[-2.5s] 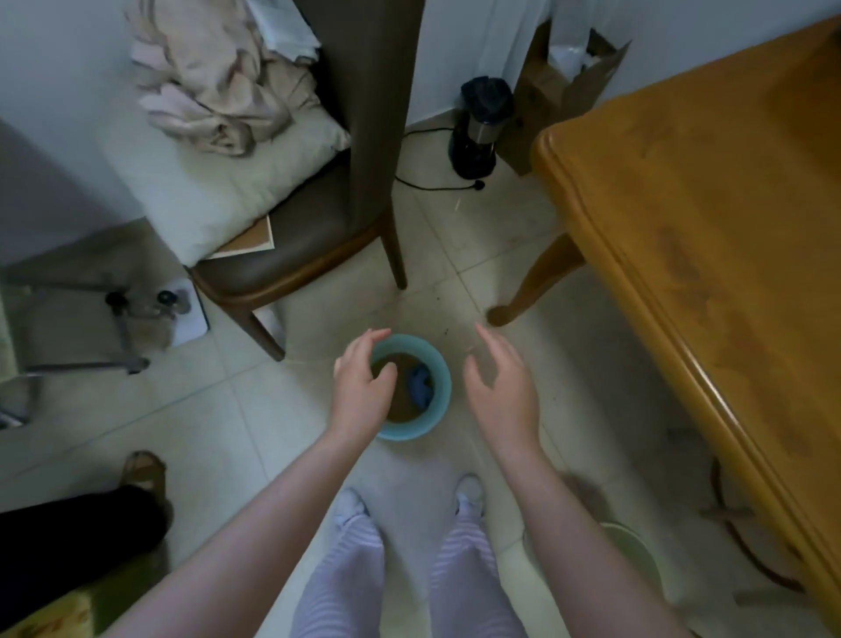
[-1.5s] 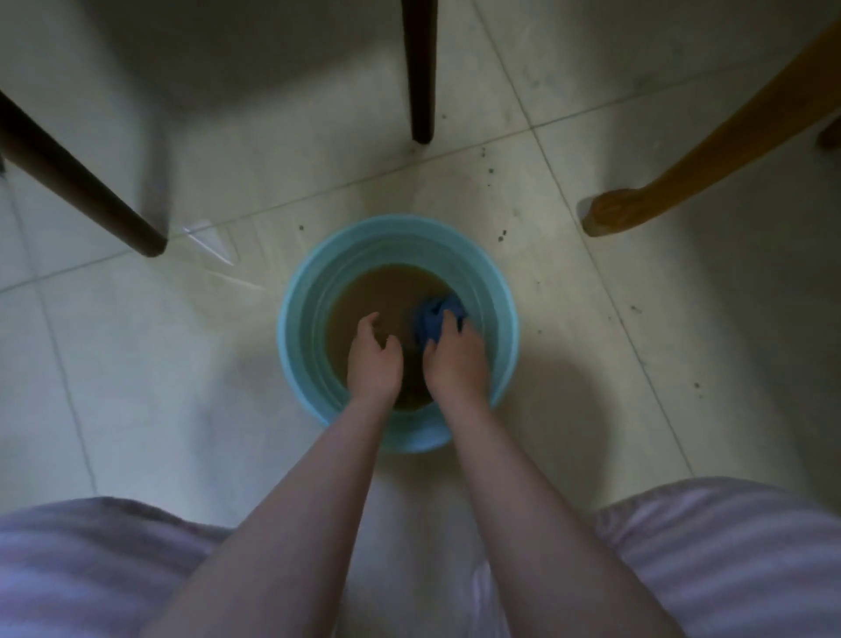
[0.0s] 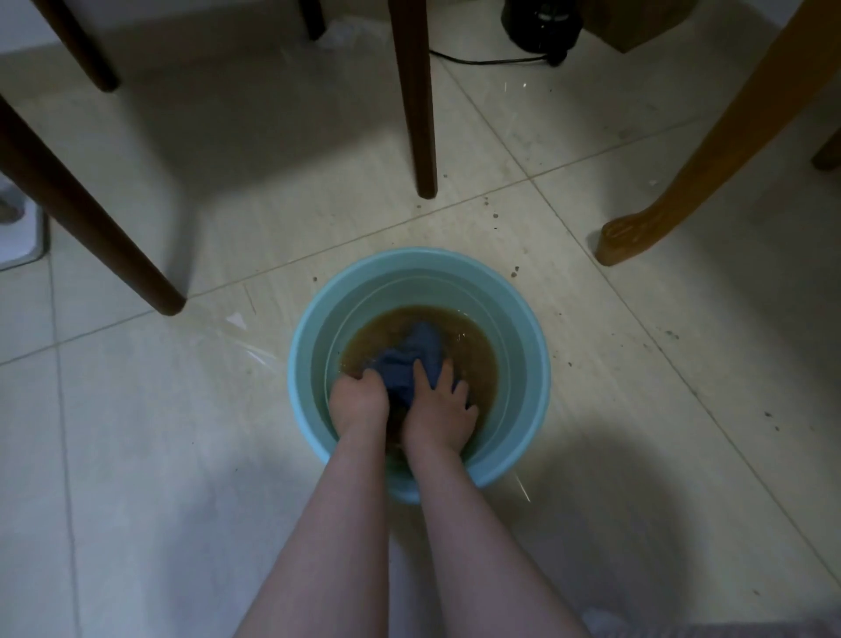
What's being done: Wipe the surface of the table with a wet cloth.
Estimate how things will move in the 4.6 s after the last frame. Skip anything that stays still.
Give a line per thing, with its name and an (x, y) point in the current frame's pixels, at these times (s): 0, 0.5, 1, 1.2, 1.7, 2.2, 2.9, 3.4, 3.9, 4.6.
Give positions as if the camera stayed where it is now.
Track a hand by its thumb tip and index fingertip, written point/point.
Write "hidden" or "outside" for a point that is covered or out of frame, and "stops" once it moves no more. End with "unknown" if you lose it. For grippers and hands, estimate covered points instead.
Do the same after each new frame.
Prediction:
blue cloth: (407, 362) (416, 392) (423, 359) (416, 363) (414, 317) (420, 368) (414, 364) (409, 361) (432, 365) (394, 297)
left hand: (372, 374)/(374, 381) (406, 322)/(429, 340) (419, 295)/(435, 333) (401, 287)/(419, 340) (431, 287)/(434, 333) (399, 277)/(420, 322) (427, 268)/(437, 329) (365, 248)/(387, 285) (423, 265)/(439, 328) (402, 263)/(427, 305)
right hand: (417, 395)/(422, 354) (395, 383)/(401, 366) (419, 357)/(415, 375) (426, 356)/(412, 377) (420, 379)/(405, 393) (404, 379)/(395, 376) unknown

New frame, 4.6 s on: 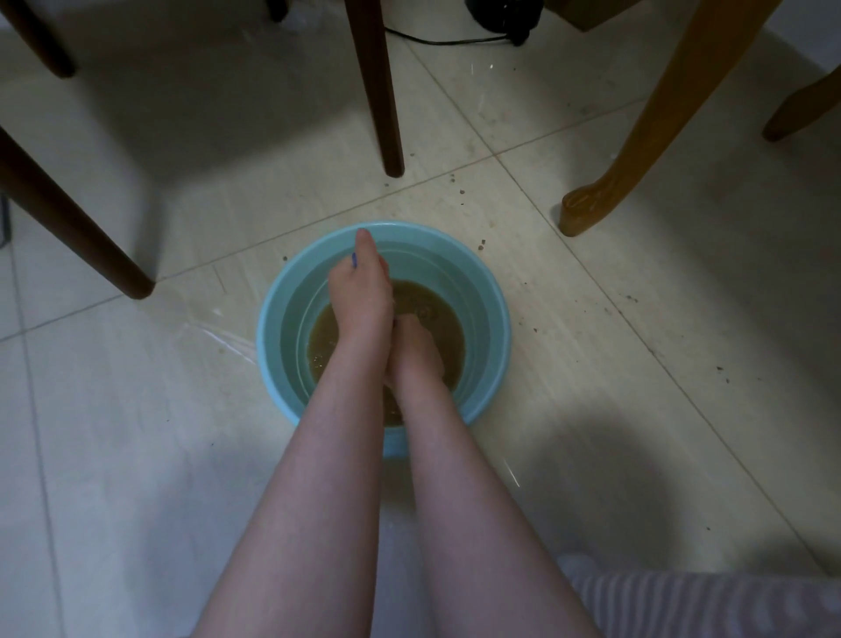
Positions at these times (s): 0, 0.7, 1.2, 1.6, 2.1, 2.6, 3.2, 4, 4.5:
blue cloth: (355, 262) (412, 297) (406, 264) (460, 57) hidden hidden hidden hidden hidden
left hand: (360, 228)/(386, 267) (398, 276)/(405, 278) (401, 249)/(388, 242) (396, 127)/(378, 85) unknown
right hand: (385, 335)/(373, 352) (430, 276)/(420, 280) (415, 253)/(427, 254) outside unknown

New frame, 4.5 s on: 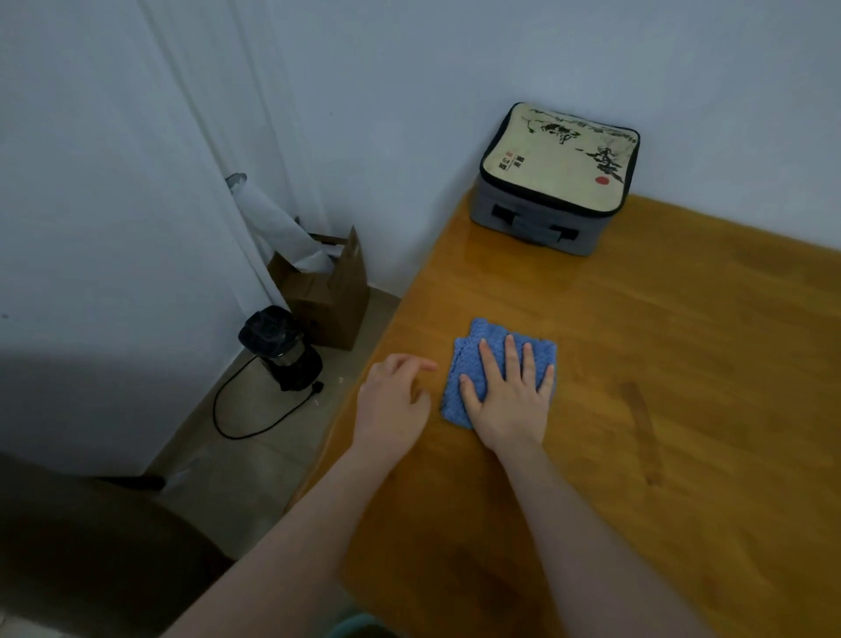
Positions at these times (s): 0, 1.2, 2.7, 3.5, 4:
blue cloth: (499, 376) (439, 315) (426, 539) (540, 598) (469, 571)
left hand: (422, 386)/(435, 364) (377, 361)/(373, 334) (348, 529)/(334, 484) (407, 558)/(392, 505) (388, 561)/(375, 509)
right hand: (467, 373)/(486, 337) (415, 317)/(413, 288) (416, 560)/(391, 517) (487, 612)/(482, 545) (417, 607)/(413, 534)

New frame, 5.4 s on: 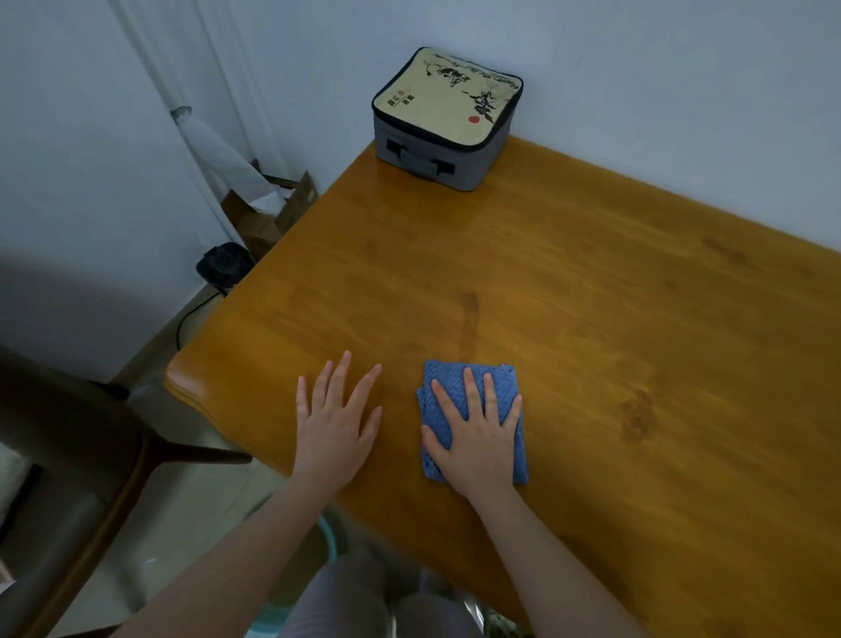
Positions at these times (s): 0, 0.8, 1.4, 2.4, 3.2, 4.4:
blue cloth: (472, 421) (478, 274) (469, 284) (400, 438) (525, 537) (540, 372)
left hand: (378, 405)/(372, 365) (395, 309)/(396, 278) (377, 314)/(377, 283) (339, 400)/(343, 357) (426, 477)/(435, 430) (482, 386)/(505, 328)
right hand: (425, 425)/(440, 383) (440, 272)/(457, 242) (437, 281)/(444, 253) (362, 458)/(347, 423) (482, 555)/(475, 501) (585, 397)/(588, 373)

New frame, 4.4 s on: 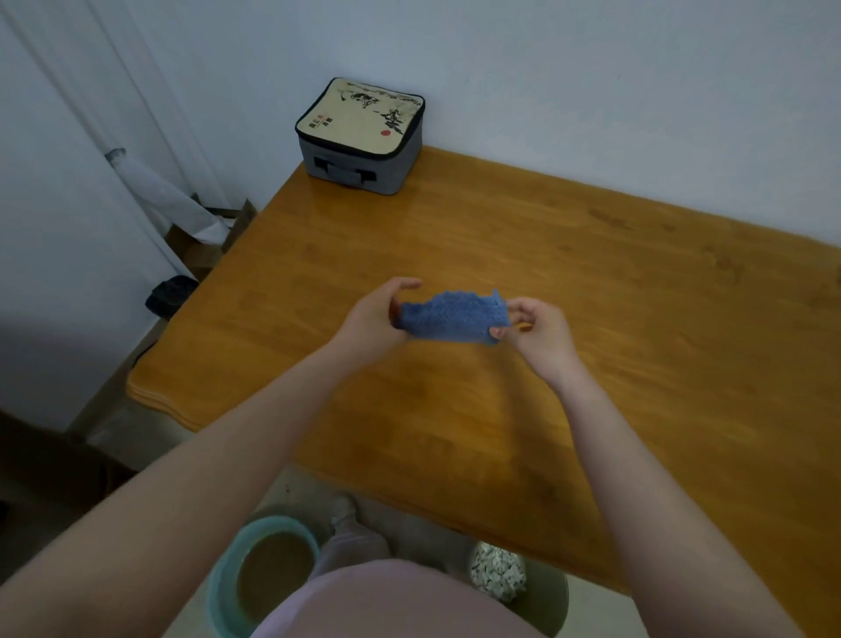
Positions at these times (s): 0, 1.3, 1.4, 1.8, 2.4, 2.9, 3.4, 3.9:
blue cloth: (453, 318) (378, 391) (362, 373) (332, 366) (407, 435) (525, 477) (549, 486) (560, 412)
left hand: (408, 336)/(420, 287) (266, 378)/(276, 346) (263, 377)/(273, 343) (268, 356)/(269, 331) (334, 424)/(325, 385) (408, 466)/(390, 420) (444, 443)/(430, 400) (451, 401)/(444, 360)
right hand: (491, 333)/(490, 313) (344, 390)/(362, 355) (329, 372)/(344, 337) (296, 371)/(307, 332) (369, 440)/(381, 397) (488, 476)/(501, 433) (509, 486)/(518, 445) (522, 409)/(533, 378)

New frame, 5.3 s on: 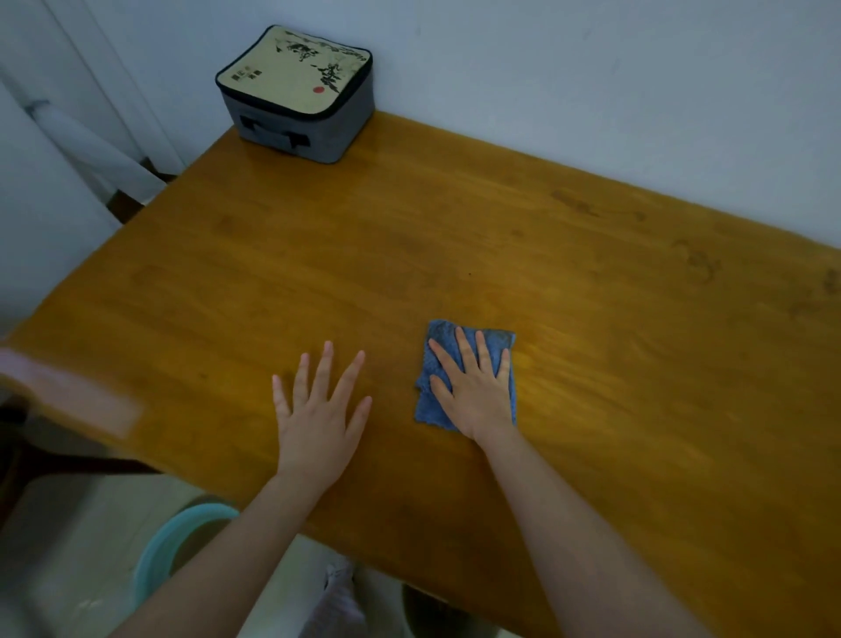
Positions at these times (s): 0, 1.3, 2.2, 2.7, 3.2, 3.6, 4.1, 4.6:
blue cloth: (467, 375) (483, 365) (444, 259) (427, 347) (462, 465) (461, 466) (470, 486) (495, 454)
left hand: (369, 395)/(355, 348) (386, 348)/(374, 306) (343, 298)/(336, 260) (371, 349)/(362, 308) (402, 469)/(411, 443) (413, 498)/(413, 484) (407, 455)/(417, 432) (529, 458)/(465, 391)
right hand: (433, 372)/(437, 336) (442, 365)/(453, 335) (416, 253)/(420, 231) (393, 353)/(394, 319) (423, 483)/(428, 436) (451, 530)/(460, 508) (472, 446)/(468, 461) (522, 354)/(510, 370)

